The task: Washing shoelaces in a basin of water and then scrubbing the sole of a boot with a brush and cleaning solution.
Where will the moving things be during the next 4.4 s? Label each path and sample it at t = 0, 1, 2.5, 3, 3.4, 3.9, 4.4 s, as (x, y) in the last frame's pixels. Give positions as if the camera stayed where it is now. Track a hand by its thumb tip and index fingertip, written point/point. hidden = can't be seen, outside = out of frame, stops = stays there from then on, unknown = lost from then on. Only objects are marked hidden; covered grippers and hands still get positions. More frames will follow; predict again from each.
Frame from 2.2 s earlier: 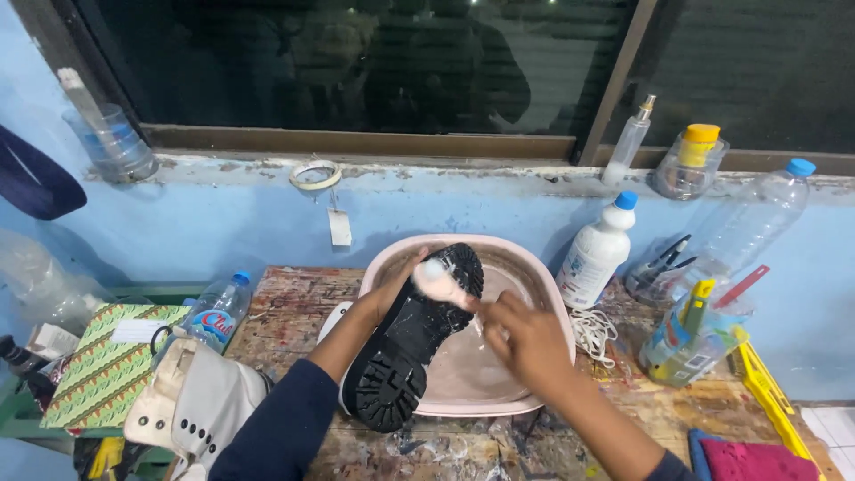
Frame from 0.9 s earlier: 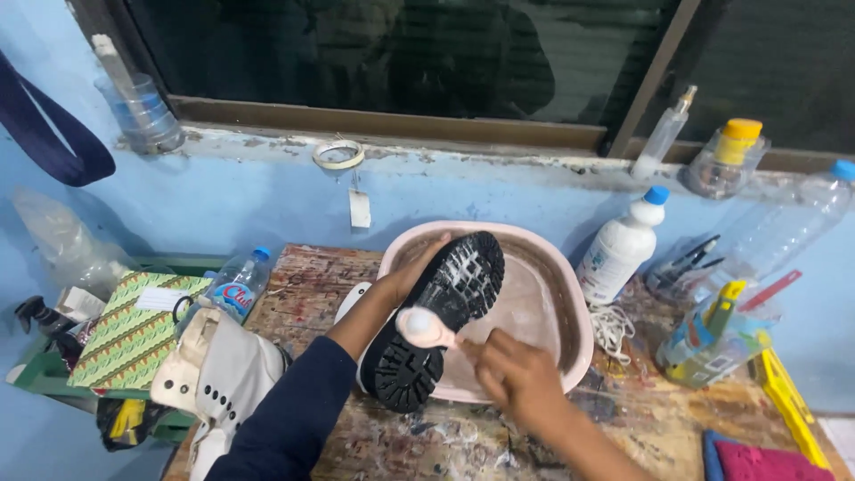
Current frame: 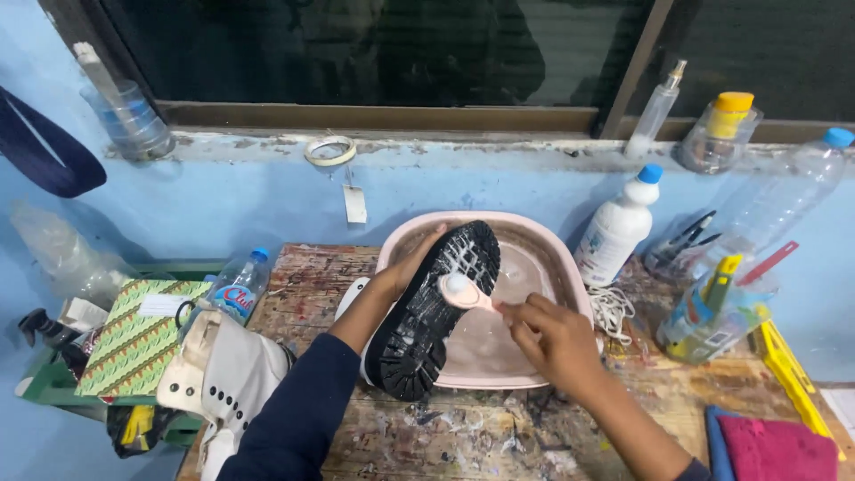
white boot with black sole: (429, 313) (427, 309) (425, 294) (434, 299) (437, 297) (437, 302) (437, 306)
pink scrub brush: (468, 294) (487, 286) (484, 271) (500, 262) (499, 236) (497, 243) (503, 269)
left hand: (445, 227)/(460, 239) (447, 226)/(472, 226) (427, 209)/(455, 231) (460, 207)/(465, 224) (444, 211)/(448, 231) (451, 208)/(456, 238) (454, 207)/(459, 228)
right hand: (508, 330)/(503, 347) (528, 325)/(512, 309) (513, 326)/(500, 310) (517, 315)/(505, 296) (511, 297)/(499, 280) (507, 297)/(496, 280) (516, 316)/(504, 301)

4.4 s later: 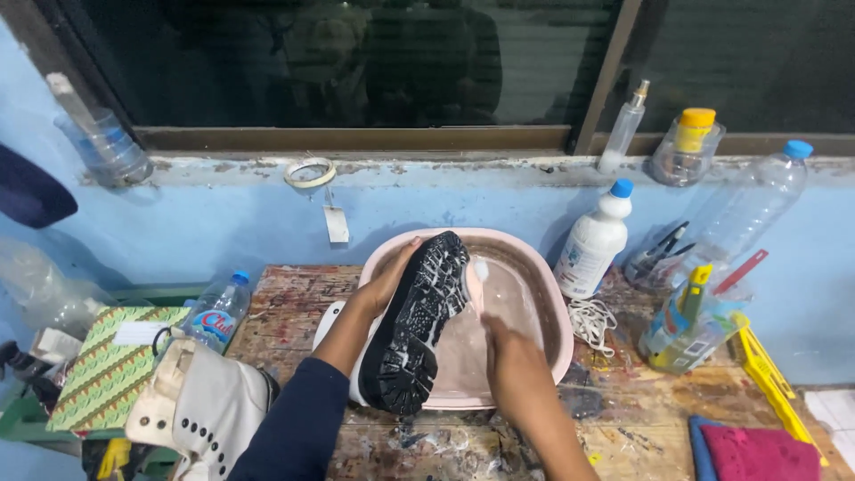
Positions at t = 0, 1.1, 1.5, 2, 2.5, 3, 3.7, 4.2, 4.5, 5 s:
pink scrub brush: (477, 286) (475, 266) (465, 232) (455, 257) (461, 235) (459, 238) (462, 235) (461, 235) (461, 238) (455, 247)
left hand: (425, 225)/(434, 245) (419, 238)/(424, 254) (422, 237)/(427, 256) (423, 225)/(434, 251) (417, 218)/(437, 241) (422, 224)/(453, 247) (413, 225)/(431, 245) (430, 219)/(453, 240) (406, 223)/(417, 245) (420, 223)/(441, 253)
right hand: (491, 332)/(479, 317) (482, 317)/(473, 302) (475, 273)/(468, 264) (469, 306)/(458, 293) (475, 288)/(462, 275) (482, 291)/(464, 278) (486, 287)/(469, 269) (488, 285)/(473, 271) (491, 285)/(476, 270) (487, 299)/(468, 285)

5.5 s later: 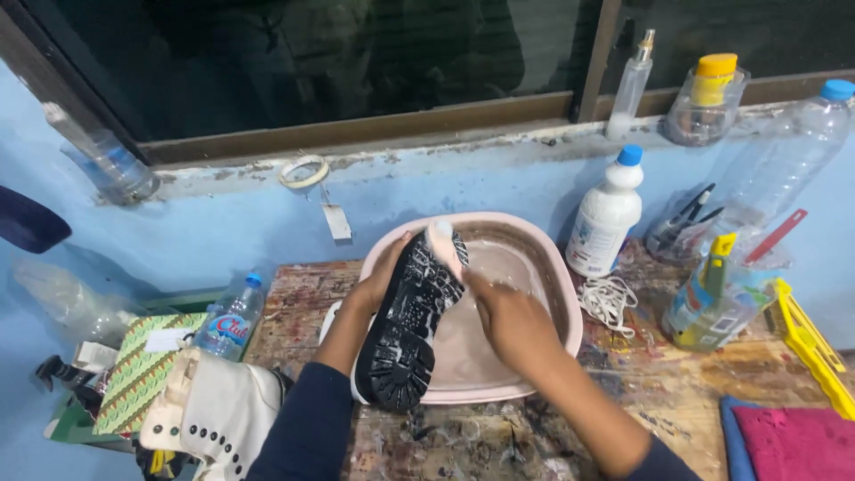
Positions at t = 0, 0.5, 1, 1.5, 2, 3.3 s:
pink scrub brush: (445, 250) (430, 321) (409, 362) (438, 367) (491, 360) outside
left hand: (410, 230)/(429, 234) (409, 234)/(426, 241) (404, 231)/(427, 237) (411, 236)/(424, 244) (409, 235)/(424, 246) (406, 239)/(412, 241)
right hand: (477, 301)/(462, 278) (484, 373)/(459, 345) (463, 427)/(437, 388) (488, 408)/(463, 376) (565, 401)/(538, 374) (775, 292)/(770, 276)

